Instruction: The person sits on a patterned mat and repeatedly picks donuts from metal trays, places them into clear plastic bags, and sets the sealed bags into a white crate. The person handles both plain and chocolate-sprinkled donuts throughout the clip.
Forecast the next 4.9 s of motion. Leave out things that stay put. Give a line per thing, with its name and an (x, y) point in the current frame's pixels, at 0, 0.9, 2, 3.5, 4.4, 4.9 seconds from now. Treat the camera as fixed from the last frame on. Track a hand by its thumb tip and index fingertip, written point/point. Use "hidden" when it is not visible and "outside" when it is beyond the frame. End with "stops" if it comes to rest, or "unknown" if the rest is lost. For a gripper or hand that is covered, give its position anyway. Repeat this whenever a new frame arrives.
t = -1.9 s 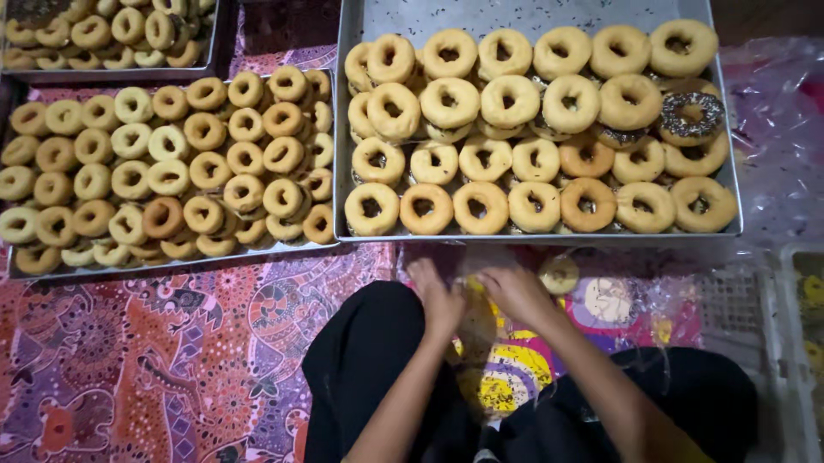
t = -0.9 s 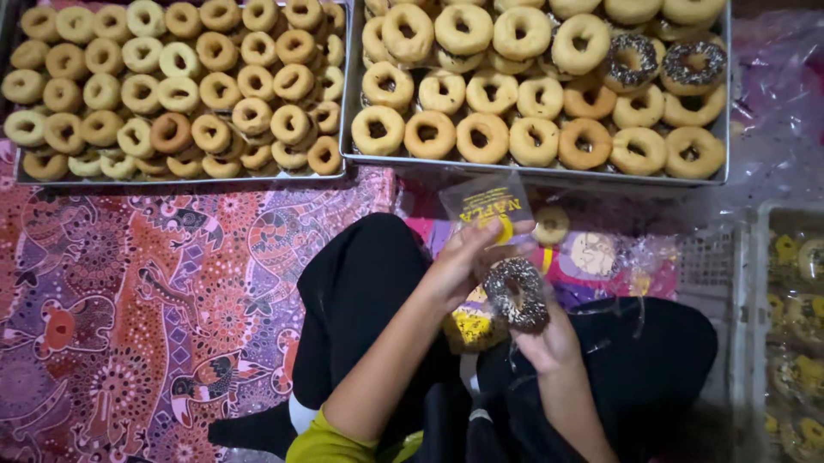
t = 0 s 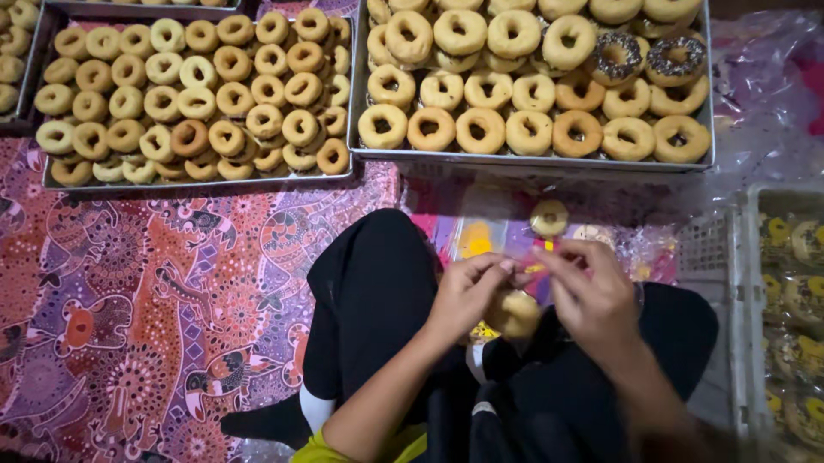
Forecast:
chocolate-sprinkled donut: (516, 314) (454, 283) (554, 209) stops
chocolate-sprinkled donut: (460, 31) (460, 31) (460, 31) (490, 204) (508, 309) (491, 348)
clear bag with yellow logo: (514, 304) (457, 289) (554, 209) stops
clear bag with yellow logo: hidden hidden hidden (408, 195) (500, 307) (498, 374)
left hand: (513, 269)/(526, 266) (419, 263)/(422, 261) (466, 244)/(462, 214) (389, 179)/(416, 171) (504, 301)/(504, 270) (489, 372)/(509, 363)
right hand: (545, 280)/(538, 261) (477, 260)/(470, 257) (470, 207)/(469, 196) (511, 188)/(498, 172) (527, 276)/(527, 265) (537, 326)/(538, 283)

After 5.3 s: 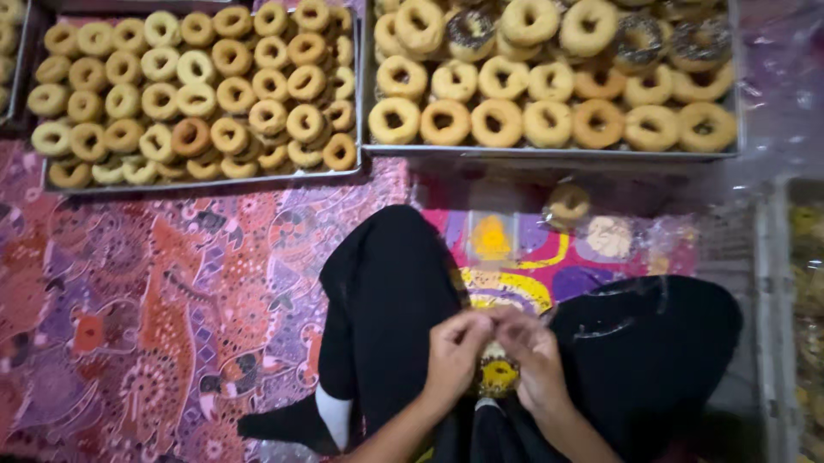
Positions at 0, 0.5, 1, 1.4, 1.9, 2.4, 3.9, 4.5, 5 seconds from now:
chocolate-sprinkled donut: (497, 370) (446, 335) (425, 274) (565, 212) (549, 233) (563, 431) (819, 362) hidden hidden
clear bag with yellow logo: (497, 370) (435, 334) (420, 268) (568, 206) (564, 226) (614, 442) outside hidden hidden
left hand: (489, 311)/(502, 307) (399, 297)/(403, 298) (403, 291)/(400, 279) (494, 224)/(487, 197) (557, 225)/(551, 217) (601, 382)/(634, 412) (366, 262)/(361, 254) (383, 235)/(371, 213) (465, 233)/(467, 203)
right hand: (511, 330)/(505, 318) (459, 283)/(443, 293) (446, 283)/(450, 272) (568, 213)/(580, 204) (619, 238)/(616, 217) outside/(624, 455) outside outside (477, 211)/(478, 204)

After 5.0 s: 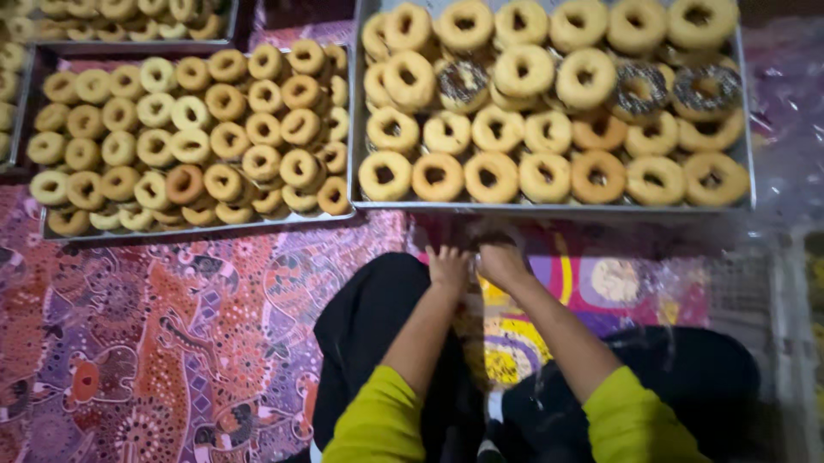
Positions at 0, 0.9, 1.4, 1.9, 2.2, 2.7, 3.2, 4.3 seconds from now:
chocolate-sprinkled donut: (524, 71) (528, 89) (519, 311) (528, 296) (531, 324) (532, 417) (497, 405) (564, 262)
clear bag with yellow logo: hidden (429, 253) (496, 257) (518, 284) (529, 320) (533, 405) (497, 403) (564, 262)
left hand: (469, 278)/(470, 247) (397, 233)/(425, 219) (499, 267)/(505, 237) (544, 304)/(550, 286) (524, 314)/(494, 281) (545, 430)/(555, 420) (478, 359)/(487, 361) (476, 291)/(470, 256)
right hand: (480, 256)/(481, 248) (540, 104)/(540, 93) (550, 312)/(525, 293) (547, 340)/(606, 274) (569, 323)/(562, 311) (625, 354)/(628, 324) (522, 362)/(506, 359) (473, 269)/(477, 266)

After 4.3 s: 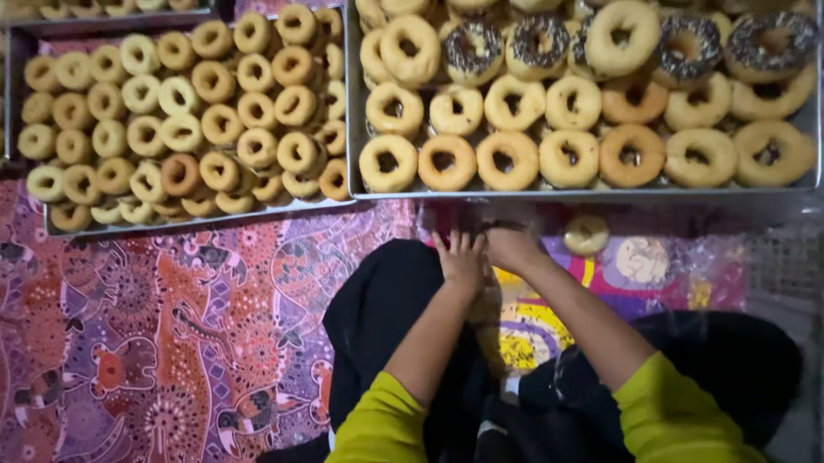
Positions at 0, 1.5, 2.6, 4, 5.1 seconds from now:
chocolate-sprinkled donut: (409, 49) (521, 346) hidden hidden (593, 264)
chocolate-sprinkled donut: (622, 37) (622, 37) (622, 37) (622, 37) (634, 104)
clear bag with yellow logo: hidden (509, 321) hidden hidden (593, 264)
left hand: (485, 273)/(478, 236) (513, 318)/(505, 284) outside (493, 276)/(488, 235) (436, 256)/(466, 243)
right hand: (481, 251)/(485, 247) (548, 350)/(544, 304) outside/(527, 456) (564, 236)/(576, 233) (636, 139)/(633, 118)

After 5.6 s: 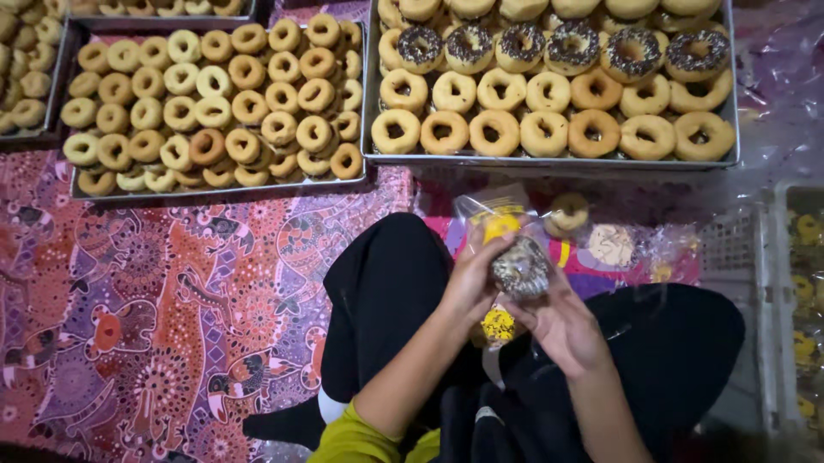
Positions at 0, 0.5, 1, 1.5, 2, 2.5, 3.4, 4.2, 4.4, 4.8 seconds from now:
chocolate-sprinkled donut: (520, 270) (519, 306) (514, 388) (486, 338) (423, 283) (540, 222) (645, 436) outside outside outside
clear bag with yellow logo: (502, 234) (516, 304) (513, 386) (485, 336) (423, 283) (540, 222) (644, 435) outside outside outside
left hand: (509, 244)/(511, 220) (519, 303)/(524, 277) (520, 363)/(545, 375) (451, 295)/(463, 290) (394, 305)/(394, 304) (492, 249)/(487, 232) (555, 350)/(603, 405) (431, 304)/(452, 305) (430, 301)/(451, 304) (410, 293)/(430, 290)
right hand: (552, 287)/(536, 257) (554, 280)/(550, 272) (589, 295)/(596, 241) (510, 311)/(494, 299) (450, 285)/(447, 286) (548, 233)/(558, 224) outside/(687, 442) outside outside outside

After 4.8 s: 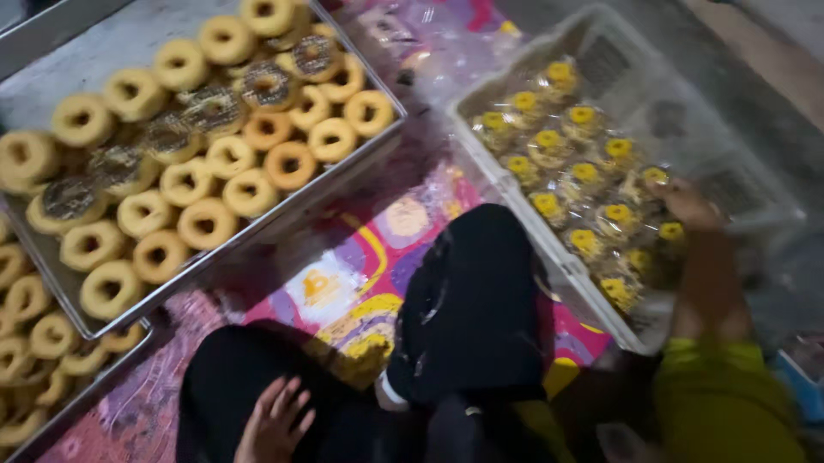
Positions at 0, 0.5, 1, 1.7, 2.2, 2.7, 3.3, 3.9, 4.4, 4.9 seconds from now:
chocolate-sprinkled donut: (314, 57) (314, 57) (314, 57) (327, 94) (283, 301) (312, 337) (270, 363) (224, 392) (307, 320) (347, 221)
clear bag with yellow logo: hidden hidden hidden (234, 311) (245, 312) (296, 352) (338, 442) (214, 399) (305, 321) (347, 221)
left hand: (258, 396)/(283, 372) (298, 304)/(281, 290) (301, 292)/(273, 278) (199, 324)/(224, 288) (249, 315)/(246, 298) (256, 363)/(273, 322) (309, 450)/(322, 432) (184, 455)/(191, 446) (260, 397)/(242, 381) (299, 288)/(289, 276)
right hand: (651, 179)/(652, 182) (356, 216)/(341, 205) (295, 291)/(297, 283) (297, 148)/(317, 55) (272, 349)/(258, 265) (294, 332)/(282, 325) (385, 293)/(331, 243) (245, 378)/(247, 375) (305, 317)/(303, 299) (280, 280)/(277, 267)

